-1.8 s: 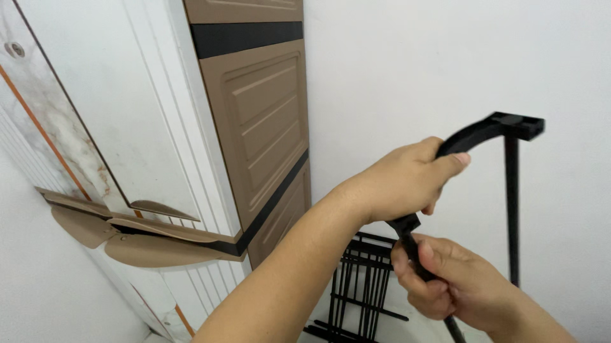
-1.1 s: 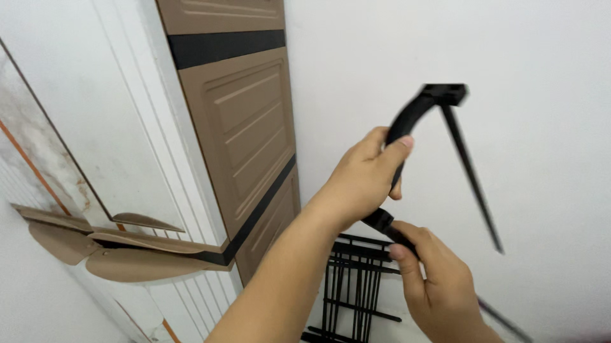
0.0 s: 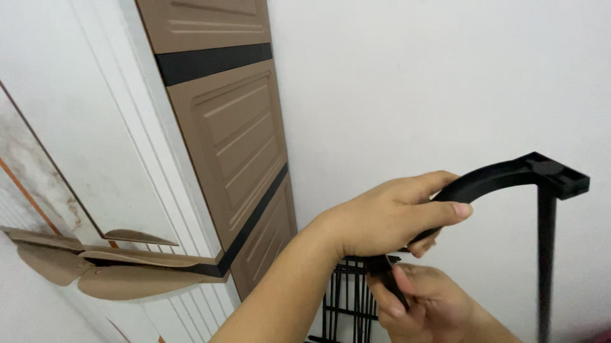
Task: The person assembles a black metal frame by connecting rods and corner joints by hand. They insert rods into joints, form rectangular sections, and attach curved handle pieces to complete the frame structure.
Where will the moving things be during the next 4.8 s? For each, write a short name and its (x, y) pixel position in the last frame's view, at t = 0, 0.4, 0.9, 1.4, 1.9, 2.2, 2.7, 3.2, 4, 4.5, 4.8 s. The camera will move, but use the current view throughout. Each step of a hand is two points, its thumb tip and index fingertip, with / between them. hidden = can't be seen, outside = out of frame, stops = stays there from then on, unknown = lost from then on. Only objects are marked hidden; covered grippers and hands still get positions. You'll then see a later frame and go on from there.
black curved plastic handle piece: (458, 192) (391, 149) (402, 152) (406, 154) (409, 152) (424, 164) (431, 180) (429, 183) (423, 173) (437, 181) (434, 188)
black metal rod: (545, 272) (475, 186) (475, 263) (453, 257) (458, 263) (445, 252) (476, 233) (464, 266) (468, 267) (461, 253) (455, 237)
black metal rod: (401, 300) (383, 278) (355, 251) (339, 244) (341, 251) (348, 256) (362, 248) (357, 251) (348, 254) (356, 262) (352, 264)
left hand: (469, 209)/(467, 213) (398, 154)/(413, 152) (372, 108)/(383, 142) (357, 162)/(346, 123) (354, 156)/(357, 142) (380, 178)/(380, 169) (372, 187)/(376, 181) (373, 201)/(393, 190) (383, 189)/(372, 181) (385, 197)/(373, 171) (384, 204)/(374, 178)
right hand: (399, 262)/(398, 306) (425, 213)/(413, 206) (459, 155)/(459, 126) (448, 164)/(451, 151) (456, 158)/(460, 154) (464, 163)/(474, 167) (464, 193)/(482, 189) (459, 176)/(466, 190) (468, 171)/(462, 161) (482, 186)/(501, 165) (472, 193)/(485, 173)

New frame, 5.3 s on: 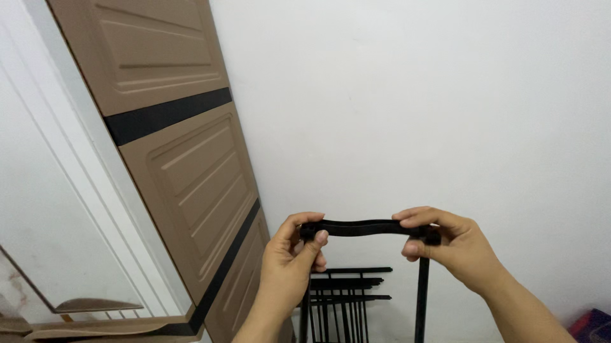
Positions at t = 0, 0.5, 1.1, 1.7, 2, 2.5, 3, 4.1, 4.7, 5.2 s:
black curved plastic handle piece: (368, 227) (369, 222) (376, 202) (326, 284) outside outside outside outside (290, 335) (334, 325)
black metal rod: (422, 300) (427, 303) (418, 305) (402, 317) (324, 323) outside (290, 340) outside (326, 319) (356, 282)
black metal rod: (305, 310) (320, 304) (321, 323) outside outside outside outside outside outside outside
second black curved plastic handle piece: hidden hidden hidden hidden hidden outside outside outside outside (406, 303)
left hand: (325, 231)/(325, 218) (328, 236)/(319, 219) (348, 246)/(288, 201) (339, 285)/(323, 283) outside outside outside outside (291, 338)/(293, 333) (310, 304)/(329, 298)
right hand: (405, 241)/(402, 225) (403, 225)/(397, 211) (416, 202)/(415, 190) (354, 275)/(354, 238) (378, 321)/(378, 309) outside outside outside outside (407, 293)/(405, 291)

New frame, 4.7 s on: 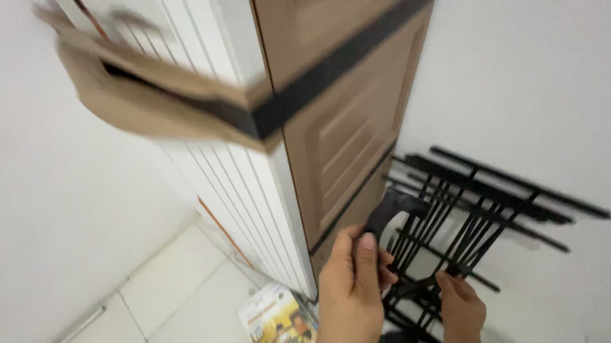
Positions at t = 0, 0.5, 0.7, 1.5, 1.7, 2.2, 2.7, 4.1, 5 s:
black curved plastic handle piece: (370, 233) (500, 279) (581, 316) outside hidden hidden hidden hidden hidden
black metal rod: (437, 240) outside outside (594, 93) outside outside hidden hidden hidden
black metal rod: (421, 311) outside outside outside outside outside outside hidden hidden
left hand: (372, 238)/(376, 232) (464, 218)/(501, 223) (569, 227)/(600, 225) unknown
right hand: (440, 272)/(450, 282) outside outside outside outside outside unknown

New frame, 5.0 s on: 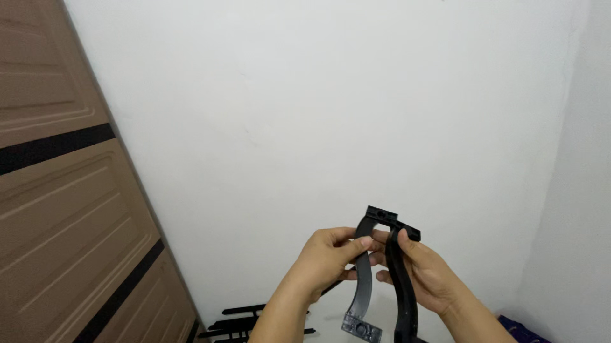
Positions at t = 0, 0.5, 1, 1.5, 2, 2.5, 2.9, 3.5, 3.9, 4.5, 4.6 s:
black curved plastic handle piece: (403, 284) (401, 287) (428, 263) (454, 266) (383, 308) hidden hidden hidden hidden hidden hidden
black metal rod: hidden (359, 284) (335, 270) (323, 225) (284, 222) (288, 254) (260, 263) (287, 269) (296, 280) (301, 274) (305, 268)
black metal rod: hidden hidden (441, 335) (306, 331) (210, 268) (217, 284) (219, 288) outside outside outside outside
second black curved plastic handle piece: (363, 272) (332, 285) (321, 274) (289, 248) (289, 221) (307, 269) (279, 294) (189, 296) (190, 291) (209, 289) (212, 281)
left hand: (371, 239)/(369, 240) (339, 253)/(336, 256) (320, 243)/(321, 248) (271, 216)/(281, 219) (294, 202)/(291, 211) (317, 268)/(307, 270) (291, 294)/(284, 292) (201, 257)/(210, 235) (213, 261)/(224, 240) (227, 266)/(227, 229) (229, 257)/(225, 221)
right hand: (402, 228)/(370, 237) (381, 230)/(350, 247) (395, 199)/(353, 224) (470, 219)/(435, 250) (415, 247)/(431, 243) (276, 207)/(280, 187) (238, 225)/(228, 218) (276, 265)/(262, 246) (282, 276)/(267, 264) (279, 265)/(270, 252) (279, 259)/(272, 247)

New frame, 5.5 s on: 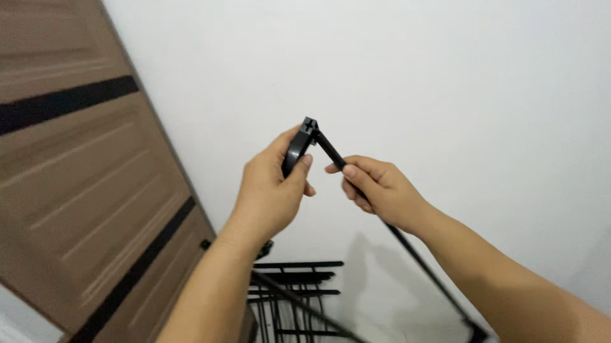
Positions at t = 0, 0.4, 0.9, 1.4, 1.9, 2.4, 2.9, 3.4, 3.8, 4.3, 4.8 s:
black metal rod: (393, 231) (387, 195) (448, 207) (445, 205) (444, 205) (406, 225) (364, 217) (349, 216) (361, 256) (328, 237) (337, 278)
black metal rod: (291, 299) (381, 242) (371, 256) (376, 289) (385, 280) hidden hidden hidden hidden hidden hidden
second black curved plastic handle piece: (284, 181) (275, 190) (277, 201) (271, 206) (280, 205) (273, 205) (277, 204) (274, 198) (260, 216) (254, 204) (240, 224)
left hand: (309, 160)/(307, 129) (296, 167)/(295, 132) (293, 175)/(291, 137) (288, 177)/(288, 144) (290, 181)/(283, 141) (286, 192)/(290, 141) (288, 192)/(279, 144) (291, 179)/(275, 154) (279, 202)/(271, 170) (273, 199)/(265, 164) (271, 213)/(272, 177)
right hand: (346, 167)/(329, 172) (340, 174)/(326, 146) (341, 181)/(324, 148) (335, 184)/(316, 153) (328, 181)/(324, 153) (330, 164)/(318, 196) (313, 196)/(316, 181) (303, 182)/(298, 194) (296, 188)/(296, 223) (286, 199)/(284, 190) (294, 203)/(285, 234)

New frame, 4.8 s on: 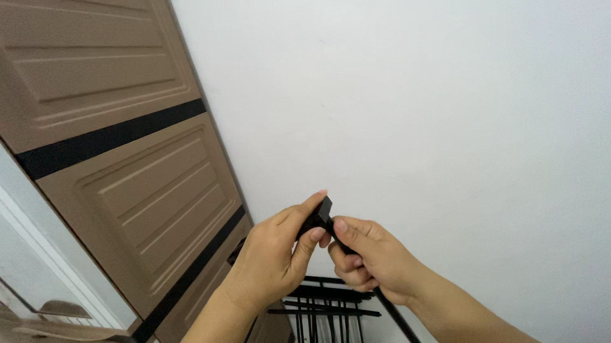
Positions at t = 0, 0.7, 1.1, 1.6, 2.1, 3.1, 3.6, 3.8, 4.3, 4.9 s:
black metal rod: (382, 297) (342, 303) (314, 310) (278, 309) (301, 313) (252, 255) (281, 253) (282, 259) (278, 257) (312, 292)
black metal rod: hidden hidden hidden (352, 306) (340, 303) (335, 248) (333, 253) (328, 252) (318, 256) hidden
second black curved plastic handle piece: (294, 233) (272, 237) (238, 248) (186, 248) (199, 236) (186, 176) (232, 168) (250, 161) (212, 161) (299, 217)
left hand: (324, 226)/(324, 192) (306, 246)/(305, 213) (278, 247)/(273, 223) (260, 225)/(241, 224) (251, 221)/(249, 224) (226, 184)/(226, 157) (254, 178)/(260, 165) (256, 178)/(218, 136) (224, 161)/(223, 146) (299, 199)/(288, 195)
right hand: (342, 218)/(332, 247) (351, 217)/(341, 229) (353, 252)/(344, 247) (321, 225)/(307, 220) (295, 225)/(285, 219) (309, 161)/(291, 177) (297, 192)/(289, 190) (294, 188)/(286, 199) (287, 184)/(278, 203) (289, 211)/(275, 218)

